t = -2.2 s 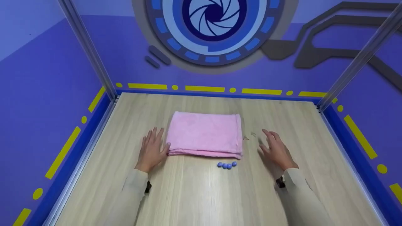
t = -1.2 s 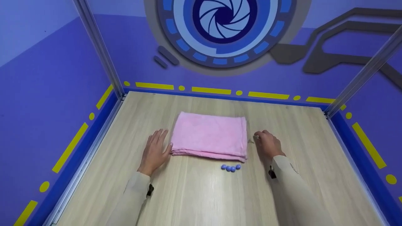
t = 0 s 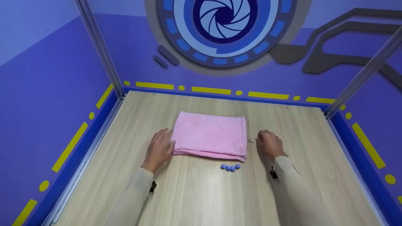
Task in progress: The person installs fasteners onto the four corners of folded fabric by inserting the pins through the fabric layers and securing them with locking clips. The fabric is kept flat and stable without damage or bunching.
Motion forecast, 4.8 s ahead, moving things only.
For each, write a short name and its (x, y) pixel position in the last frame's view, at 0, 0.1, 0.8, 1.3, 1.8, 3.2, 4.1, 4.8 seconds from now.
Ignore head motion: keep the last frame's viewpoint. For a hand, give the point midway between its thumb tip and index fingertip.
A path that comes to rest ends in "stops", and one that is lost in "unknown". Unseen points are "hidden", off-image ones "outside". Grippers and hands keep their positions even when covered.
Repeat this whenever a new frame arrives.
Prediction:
small metal pin: hidden hidden (271, 144) (277, 148) (279, 149) (259, 144) hidden hidden
left hand: (176, 138) (181, 137) (216, 145) (239, 155) (244, 164) (233, 145) (229, 133) (230, 133)
right hand: (260, 140) (262, 141) (273, 147) (279, 151) (282, 152) (261, 146) (237, 134) (234, 132)

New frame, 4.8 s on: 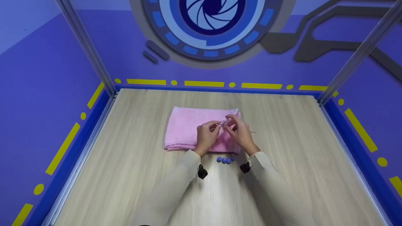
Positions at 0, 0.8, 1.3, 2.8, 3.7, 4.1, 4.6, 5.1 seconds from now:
round blue locking clip: (219, 159) (219, 159) (219, 159) (219, 159) (215, 141) (213, 133) (215, 129) (216, 128)
left hand: (223, 125) (224, 127) (224, 129) (225, 162) (223, 147) (217, 134) (219, 130) (220, 130)

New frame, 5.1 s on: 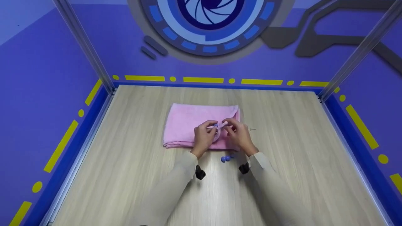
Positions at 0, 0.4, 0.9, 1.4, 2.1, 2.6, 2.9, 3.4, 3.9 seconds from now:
left hand: (219, 127) (219, 127) (220, 128) (220, 127) (219, 126) (220, 126) (220, 127) (221, 128) (224, 136)

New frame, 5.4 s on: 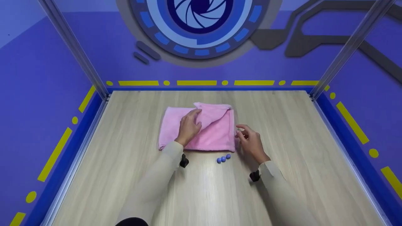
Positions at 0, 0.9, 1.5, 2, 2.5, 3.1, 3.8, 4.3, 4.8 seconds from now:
left hand: (202, 118) (190, 122) (191, 126) (188, 126) (188, 133) (190, 139) (195, 139) (216, 141) (227, 151)
right hand: (239, 131) (244, 135) (245, 135) (247, 132) (246, 131) (247, 132) (249, 132) (252, 131) (256, 134)

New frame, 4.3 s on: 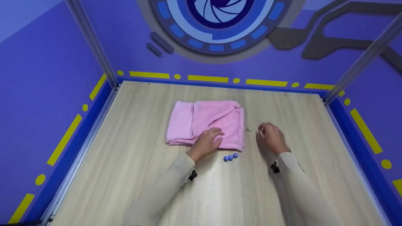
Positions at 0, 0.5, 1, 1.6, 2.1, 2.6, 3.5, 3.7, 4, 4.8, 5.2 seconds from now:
small metal pin: (258, 130) (263, 132) (264, 133) (263, 134) (263, 135) (263, 135) (259, 133) (258, 132) (252, 132) (243, 128) hidden
left hand: (225, 139) (235, 150) (236, 155) (235, 152) (239, 150) (239, 149) (234, 137) (233, 136) (231, 134) (231, 131) (231, 128)
right hand: (261, 132) (265, 135) (266, 136) (266, 137) (266, 138) (266, 138) (261, 137) (260, 136) (256, 135) (246, 130) (239, 126)

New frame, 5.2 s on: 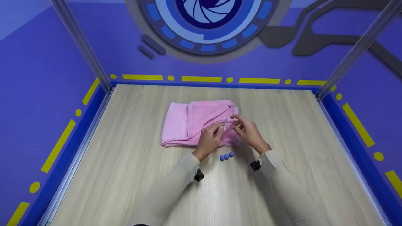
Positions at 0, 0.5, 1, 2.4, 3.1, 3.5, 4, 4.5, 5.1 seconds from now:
round blue locking clip: (231, 154) (231, 154) (231, 154) (231, 154) hidden hidden hidden hidden (214, 125)
left hand: (225, 127) (225, 126) (225, 127) (224, 132) (235, 155) (234, 157) (234, 154) (227, 136) (219, 126)
right hand: (233, 124) (230, 125) (229, 125) (228, 130) stops

